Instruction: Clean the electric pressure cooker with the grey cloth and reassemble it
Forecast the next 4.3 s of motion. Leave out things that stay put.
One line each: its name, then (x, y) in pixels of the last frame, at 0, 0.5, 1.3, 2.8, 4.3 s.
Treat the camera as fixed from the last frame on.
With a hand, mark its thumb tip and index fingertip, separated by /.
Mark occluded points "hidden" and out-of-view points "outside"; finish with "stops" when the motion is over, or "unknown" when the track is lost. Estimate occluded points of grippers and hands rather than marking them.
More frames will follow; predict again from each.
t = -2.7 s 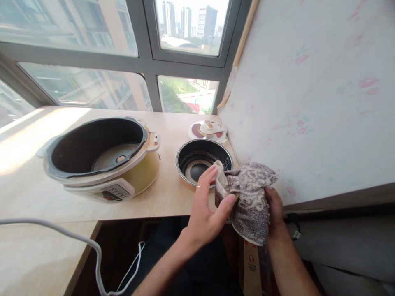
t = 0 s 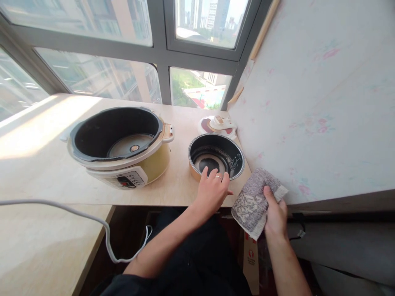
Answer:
grey patterned cloth: (255, 201) (256, 192) (230, 159) (235, 162) (250, 161)
black and copper inner pot: (216, 158) (212, 155) (209, 158) (213, 168) (211, 168)
left hand: (234, 190)/(231, 180) (216, 168)/(214, 173) (204, 150)/(204, 156) (209, 147)/(210, 157) (176, 145)/(182, 159)
right hand: (265, 185)/(266, 183) (260, 181)/(263, 177) (228, 153)/(235, 135) (227, 153)/(230, 141) (245, 145)/(242, 140)

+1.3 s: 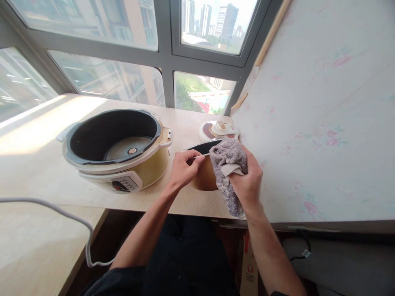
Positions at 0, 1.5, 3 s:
grey patterned cloth: (228, 169) (234, 174) (251, 171)
black and copper inner pot: (207, 166) (209, 177) (209, 177)
left hand: (202, 157)/(202, 163) (207, 156)/(207, 166) (174, 150)/(179, 165)
right hand: (227, 162)/(235, 143) (225, 163)/(229, 150) (246, 154)/(243, 148)

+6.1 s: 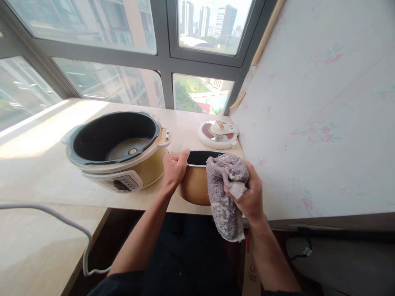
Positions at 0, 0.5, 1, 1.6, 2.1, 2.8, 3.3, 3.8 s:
grey patterned cloth: (225, 189) (239, 175) (243, 188) (241, 189) (239, 189) (243, 190) (204, 171) (204, 171)
black and copper inner pot: (202, 177) (203, 177) (203, 181) (208, 174) (207, 172) (205, 174) (208, 175) (212, 176)
left hand: (187, 150)/(177, 168) (178, 154)/(173, 173) (175, 162)/(173, 183) (187, 169)/(187, 187) (188, 173)/(186, 188) (188, 179)/(182, 191) (182, 182)/(171, 163) (194, 177)/(177, 161)
right hand: (225, 180)/(231, 163) (235, 159)/(232, 163) (225, 166)/(224, 167) (242, 170)/(248, 160) (239, 168)/(247, 159) (239, 168)/(241, 163) (241, 160)/(235, 156) (247, 164)/(240, 154)

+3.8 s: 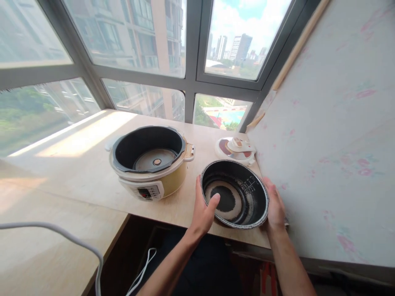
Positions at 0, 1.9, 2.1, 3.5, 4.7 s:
black and copper inner pot: (233, 195) (154, 144) (154, 147) (152, 151) (153, 147)
right hand: (271, 186)/(261, 175) (168, 131)/(177, 121) (169, 138)/(182, 127) (172, 144)/(178, 135) (187, 151)/(188, 146)

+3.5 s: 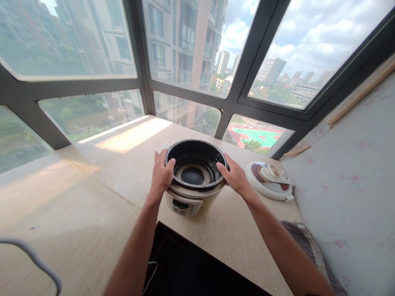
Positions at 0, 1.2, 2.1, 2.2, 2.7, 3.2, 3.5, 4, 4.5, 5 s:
white and red cooker lid: (270, 179) (270, 179) (270, 179) (270, 179) (268, 178) (264, 180) (259, 195) (254, 218) stops
left hand: (173, 158)/(168, 149) (177, 163)/(169, 152) (243, 216)/(248, 219) (242, 215)/(247, 218) (239, 213)/(244, 215) (238, 212)/(243, 215) (234, 215)/(240, 217) (232, 220)/(238, 224) stops
right hand: (218, 163)/(221, 154) (233, 174)/(229, 167) (294, 190)/(295, 186) (290, 181)/(291, 178) (265, 167)/(273, 168) (266, 170)/(270, 172) (259, 186)/(262, 180) (249, 212)/(253, 204) (248, 213)/(251, 205) (268, 225)/(284, 204)

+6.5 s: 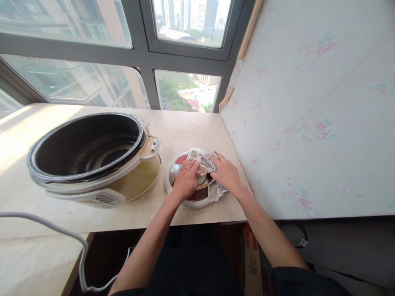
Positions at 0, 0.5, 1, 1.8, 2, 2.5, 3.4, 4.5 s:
grey patterned cloth: (214, 177) (204, 207) (185, 228) (219, 176) (219, 167) (204, 155) (200, 165) (211, 158)
left hand: (197, 172)/(201, 164) (198, 172)/(201, 167) (200, 174)/(201, 169) (203, 175)/(200, 168) (204, 175)/(200, 167) (207, 174)/(199, 168) (201, 175)/(200, 169) (200, 176)/(199, 169)
right hand: (212, 172)/(209, 156) (203, 208)/(200, 186) (177, 214)/(170, 198) (221, 176)/(226, 160) (219, 163)/(219, 151) (203, 150)/(201, 139) (199, 163)/(186, 158) (212, 151)/(211, 150)

